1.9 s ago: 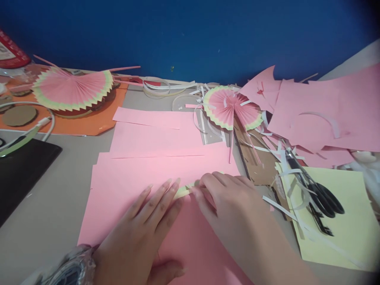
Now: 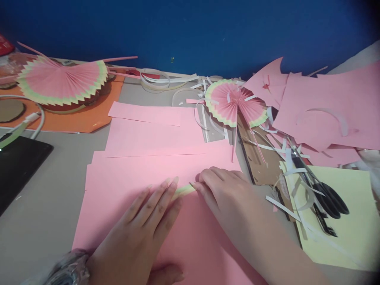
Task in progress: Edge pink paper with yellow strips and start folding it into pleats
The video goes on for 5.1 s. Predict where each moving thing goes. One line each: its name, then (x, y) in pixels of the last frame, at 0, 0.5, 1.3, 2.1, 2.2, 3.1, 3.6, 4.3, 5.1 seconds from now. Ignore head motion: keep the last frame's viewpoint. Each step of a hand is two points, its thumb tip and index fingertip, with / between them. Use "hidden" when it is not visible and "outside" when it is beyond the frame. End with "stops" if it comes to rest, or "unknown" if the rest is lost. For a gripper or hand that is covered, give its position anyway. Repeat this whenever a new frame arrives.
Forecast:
pink paper sheet with yellow edge strip: (196, 236) (197, 237) (198, 238) (201, 241) stops
right hand: (203, 182)/(201, 190) (203, 184)/(202, 192) (203, 183)/(202, 192) (205, 186)/(204, 194) (204, 185)/(204, 193) (198, 186)/(203, 196) (199, 188)/(203, 200) (199, 188)/(204, 201) (206, 191)/(209, 202)

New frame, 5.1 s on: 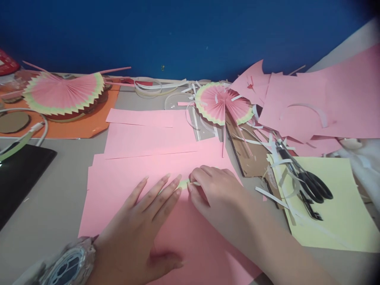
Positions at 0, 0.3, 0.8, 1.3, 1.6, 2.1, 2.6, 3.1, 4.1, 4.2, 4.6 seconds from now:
pink paper sheet with yellow edge strip: (193, 231) (193, 231) (193, 232) (193, 233) (195, 235) (196, 244) (194, 244) (198, 240) (199, 238) (199, 238) (196, 234)
left hand: (181, 252)/(182, 192) (179, 249)/(180, 193) (176, 245)/(180, 191) (159, 255)/(169, 200) (174, 234)/(184, 190) (162, 235)/(177, 200) (151, 236)/(168, 205) (169, 236)/(182, 196) (173, 240)/(181, 195) (173, 243)/(179, 196) (175, 271)/(185, 198)
right hand: (198, 184)/(201, 194) (199, 186)/(199, 194) (200, 185)/(200, 195) (197, 185)/(200, 195) (197, 186)/(199, 195) (195, 186)/(196, 193) (195, 187)/(195, 194) (201, 181)/(201, 193) (196, 181)/(204, 189) (195, 181)/(203, 188) (189, 182)/(196, 191)

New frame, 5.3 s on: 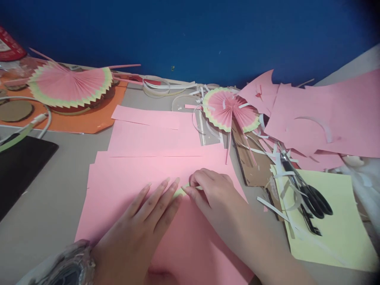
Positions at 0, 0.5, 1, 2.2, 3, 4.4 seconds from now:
pink paper sheet with yellow edge strip: (191, 237) (192, 239) (192, 243) (203, 230) (201, 222) (214, 226)
left hand: (169, 269)/(182, 197) (173, 270)/(183, 197) (183, 274)/(187, 193) (193, 253)/(192, 191) (172, 222)/(192, 193) (185, 233)/(197, 191)
right hand: (194, 186)/(194, 195) (194, 184)/(196, 195) (190, 185)/(197, 197) (202, 183)/(201, 187) (203, 183)/(204, 188) (209, 177)/(215, 187)

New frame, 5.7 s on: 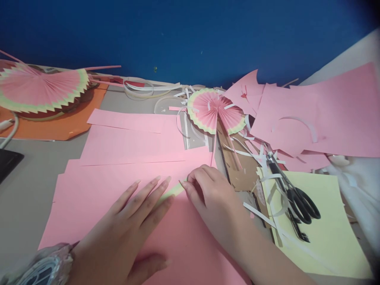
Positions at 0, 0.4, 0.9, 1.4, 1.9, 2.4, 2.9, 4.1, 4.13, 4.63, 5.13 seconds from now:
pink paper sheet with yellow edge strip: (190, 235) (190, 235) (190, 238) (191, 238) (192, 239) (181, 239) (167, 250) (157, 243) (157, 241) (147, 238) (165, 176)
left hand: (165, 250)/(175, 199) (164, 250)/(174, 201) (165, 252)/(175, 199) (165, 247)/(175, 198) (162, 249)/(174, 200) (156, 227)/(156, 185) (147, 210)/(152, 211) (125, 187)/(121, 201) (124, 185)/(120, 198) (133, 190)/(128, 200) unknown
right hand: (190, 181)/(192, 189) (189, 182)/(191, 189) (180, 187)/(191, 187) (179, 182)/(193, 185) (193, 168)/(192, 170) (188, 175)/(185, 173) (176, 195)/(180, 195) (197, 178)/(203, 191) (195, 180)/(200, 191) (183, 204)/(185, 212) (207, 168)/(217, 179)

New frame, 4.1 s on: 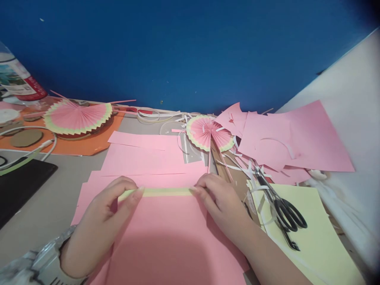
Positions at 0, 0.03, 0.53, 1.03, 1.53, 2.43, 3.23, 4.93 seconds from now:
pink paper sheet with yellow edge strip: (163, 240) (163, 239) (155, 238) (169, 185) (136, 205) (152, 221) stops
curved white paper strip: hidden hidden hidden hidden hidden hidden (155, 181) (148, 187)
right hand: (195, 186)/(200, 197) (193, 188)/(197, 198) (184, 209)/(186, 216) (202, 177)/(211, 187) (183, 204)/(174, 189) (188, 172)/(187, 176) (163, 190)/(150, 188) (173, 180)/(164, 161)

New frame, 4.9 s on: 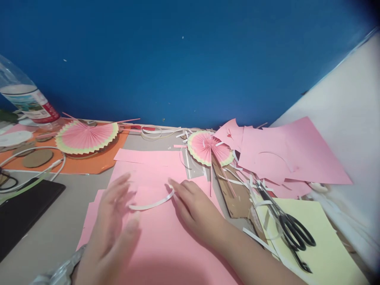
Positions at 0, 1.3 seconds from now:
curved white paper strip: (153, 205) (151, 180)
right hand: (178, 197)/(169, 178) (209, 170)/(210, 161)

